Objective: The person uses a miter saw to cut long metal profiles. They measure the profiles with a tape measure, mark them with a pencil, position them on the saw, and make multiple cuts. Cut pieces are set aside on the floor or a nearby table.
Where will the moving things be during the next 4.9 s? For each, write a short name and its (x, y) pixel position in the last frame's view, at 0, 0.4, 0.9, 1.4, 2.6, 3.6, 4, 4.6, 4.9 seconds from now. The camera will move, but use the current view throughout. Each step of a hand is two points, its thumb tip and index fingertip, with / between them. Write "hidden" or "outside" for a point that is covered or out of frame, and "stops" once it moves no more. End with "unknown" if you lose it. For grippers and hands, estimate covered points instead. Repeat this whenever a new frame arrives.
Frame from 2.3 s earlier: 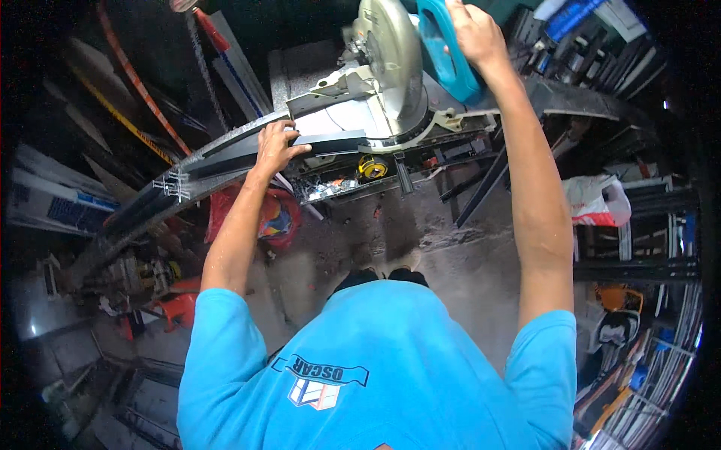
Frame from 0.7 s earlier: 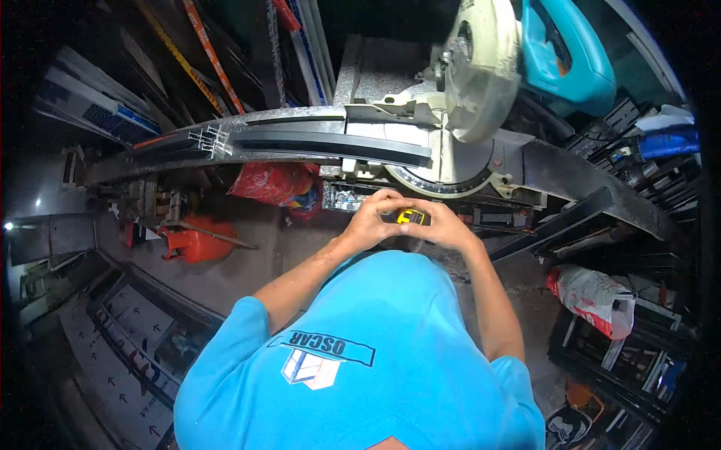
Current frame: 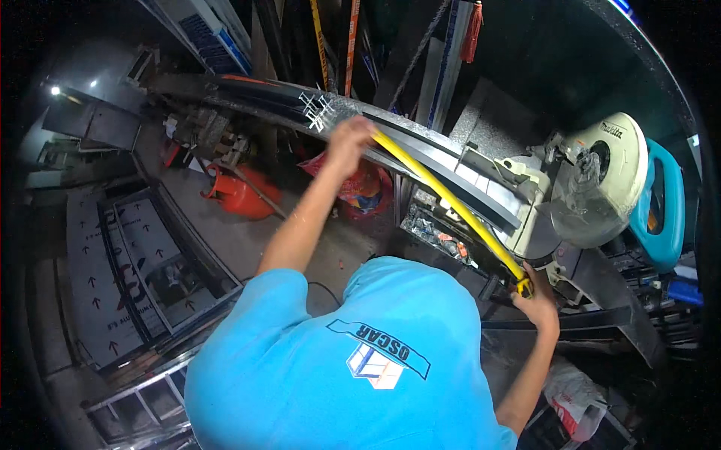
yellow tape measure: (524, 287) (538, 274) (530, 270) (530, 267) (539, 253) (536, 252) stops
black metal profile: (434, 163) (431, 166) (439, 166) (440, 168) (436, 178) (431, 177) (431, 174) stops
left hand: (373, 130)/(369, 119) (348, 125)/(338, 117) (351, 126)/(343, 115) (351, 125)/(342, 115) (342, 121)/(335, 114) stops
right hand: (515, 297)/(526, 265) (530, 280)/(534, 264) (523, 278)/(529, 258) (524, 275)/(531, 257) (534, 260)/(542, 237) (530, 259)/(540, 238) stops

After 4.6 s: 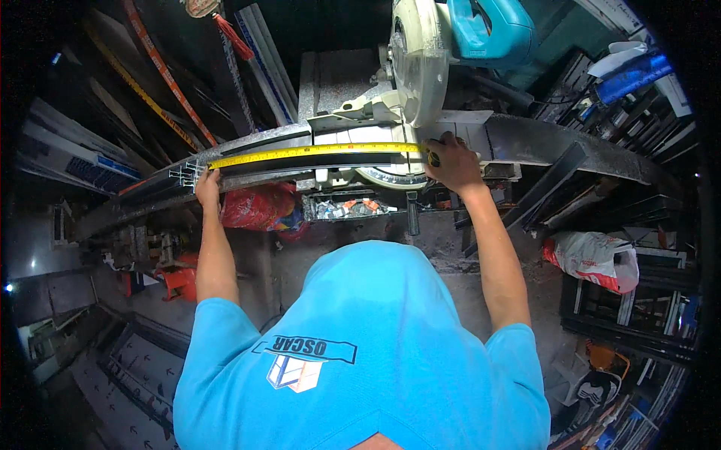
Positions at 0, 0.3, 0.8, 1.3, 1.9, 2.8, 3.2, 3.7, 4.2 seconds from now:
yellow tape measure: (433, 159) (436, 159) (430, 164) (446, 216) (447, 189) (473, 191) (473, 191) hidden hidden
black metal profile: (310, 161) (311, 161) (304, 161) (317, 156) (326, 156) (420, 222) (423, 295) (438, 391) outside
left hand: (216, 169)/(209, 165) (218, 169)/(212, 168) (198, 162)/(198, 161) (356, 192)/(354, 174) (335, 164)/(338, 147) (380, 215)/(383, 204) (398, 258)/(406, 248) (428, 337)/(433, 331) (450, 427)/(454, 424)
right hand: (430, 165)/(427, 144) (432, 168)/(429, 143) (426, 174)/(425, 146) (445, 226)/(451, 198) (439, 199)/(451, 174) (456, 212)/(447, 211) (463, 294)/(459, 292) (454, 389)/(452, 387) outside

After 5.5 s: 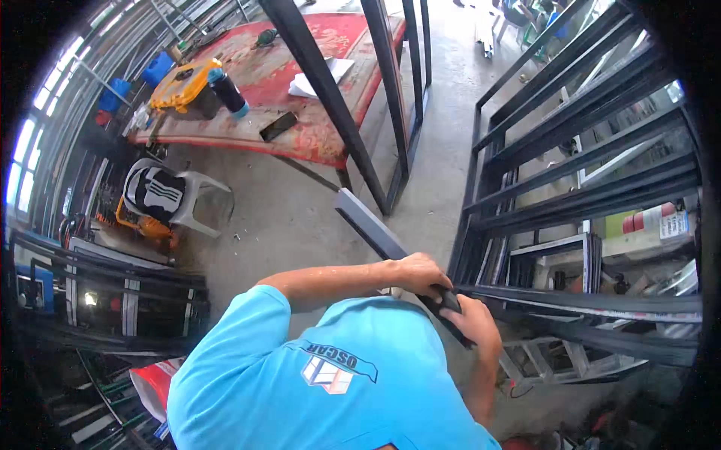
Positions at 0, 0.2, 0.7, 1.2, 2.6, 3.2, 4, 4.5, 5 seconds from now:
black metal profile: (400, 259) (437, 235) (436, 158) (353, 59) (370, 69) hidden hidden hidden hidden
left hand: (433, 302)/(446, 287) (405, 243)/(413, 229) (329, 228)/(327, 224) (309, 249)/(307, 253) (448, 210)/(449, 237) outside outside outside outside
right hand: (442, 311)/(455, 305) (470, 303)/(478, 299) (476, 242)/(481, 228) (369, 122)/(377, 113) (413, 319)/(421, 324) (332, 375)/(334, 379) outside outside outside

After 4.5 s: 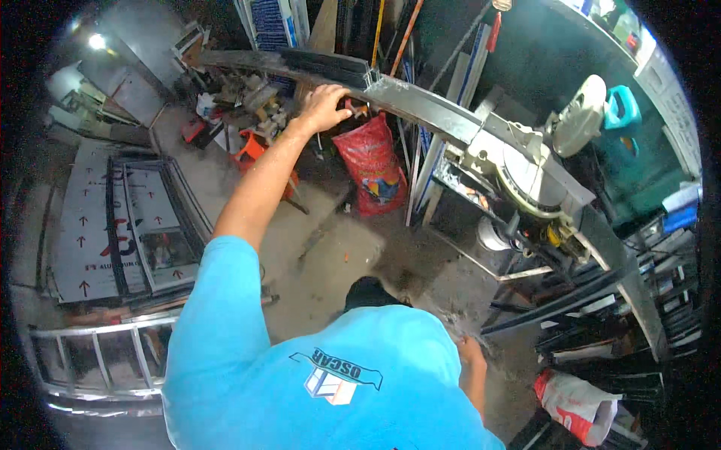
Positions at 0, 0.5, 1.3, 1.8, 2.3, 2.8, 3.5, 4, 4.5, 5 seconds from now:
miter saw with teal handle: (588, 116) (588, 116) (588, 116) (588, 116) (588, 116) (588, 116) (588, 116) (588, 116) (592, 131) (592, 128)
metal profile with orange film: (323, 70) (324, 72) (422, 112) (475, 133) (478, 128) (482, 129) (483, 129) (485, 128) (484, 131) (479, 130)
left hand: (347, 108)/(345, 87) (334, 75)/(338, 58) (456, 106)/(459, 123) (466, 155)/(496, 147) (483, 143)/(508, 139) (489, 146)/(512, 142) (488, 146)/(511, 138) (492, 148)/(513, 141) (503, 153)/(522, 148) (503, 153)/(520, 147)
right hand: (453, 343)/(460, 337) (469, 270)/(475, 266) (431, 112)/(421, 122) (506, 154)/(495, 153) (492, 190)/(481, 189) (494, 238)/(484, 234) (496, 247)/(488, 243) (543, 228)/(539, 223) (633, 88)/(629, 98) (631, 87)/(623, 100)

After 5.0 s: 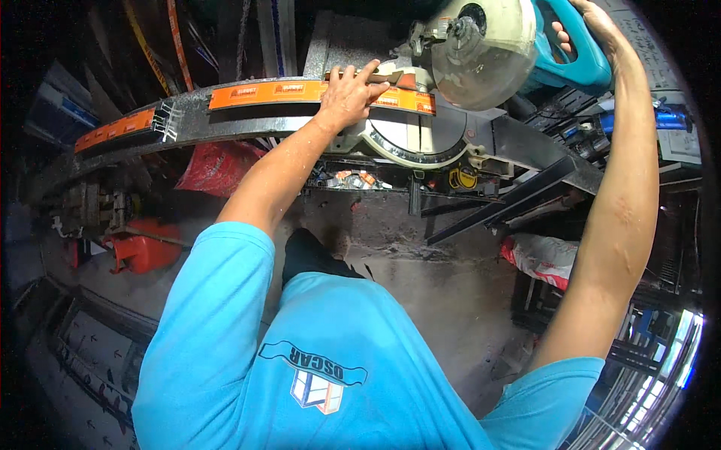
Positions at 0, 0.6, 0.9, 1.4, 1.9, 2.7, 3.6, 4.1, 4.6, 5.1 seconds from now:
miter saw with teal handle: (501, 51) (484, 86) (481, 89) (482, 89) (481, 88) (479, 90) (477, 89) (477, 89) (478, 90) (485, 85)
right hand: outside/(556, 12) (565, 77)/(535, 97) (563, 86)/(534, 103) (564, 89)/(534, 104) (563, 90)/(534, 104) (561, 93)/(531, 107) (560, 96)/(532, 110) (558, 99)/(530, 111) (558, 99)/(530, 111) (566, 77)/(537, 94)

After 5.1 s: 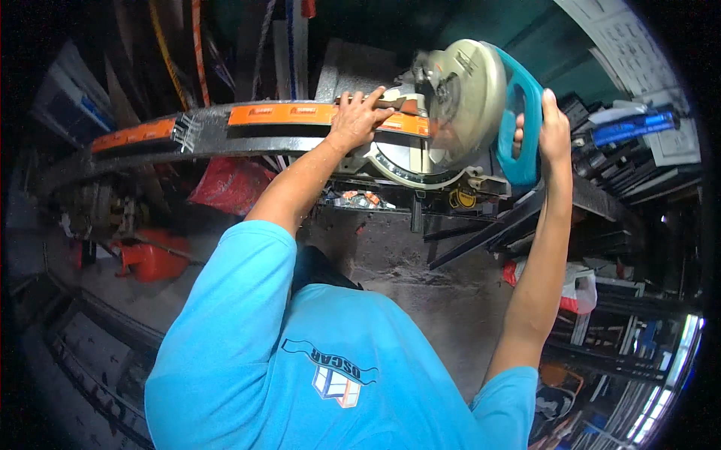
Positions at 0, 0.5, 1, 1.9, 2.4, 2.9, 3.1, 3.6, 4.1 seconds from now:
miter saw with teal handle: (475, 105) (481, 81) (479, 76) (481, 81) (473, 79) (473, 74) (468, 74) (455, 67) (451, 65)
metal profile with orange film: (330, 115) (318, 129) (287, 77) (323, 121) (318, 118) (324, 110) stops
left hand: (373, 128)/(392, 112) (339, 141)/(364, 126) (294, 75)/(296, 29) (298, 138)/(287, 121) (330, 128)/(345, 111) (340, 119)/(354, 107) (342, 126)/(360, 110) (343, 123)/(364, 102) (345, 121)/(365, 101)
right hand: (547, 90)/(523, 109) (546, 20)/(520, 46) (542, 20)/(520, 45) (546, 18)/(521, 43) (542, 12)/(519, 27) (540, 10)/(516, 24) (539, 8)/(516, 21) outside outside

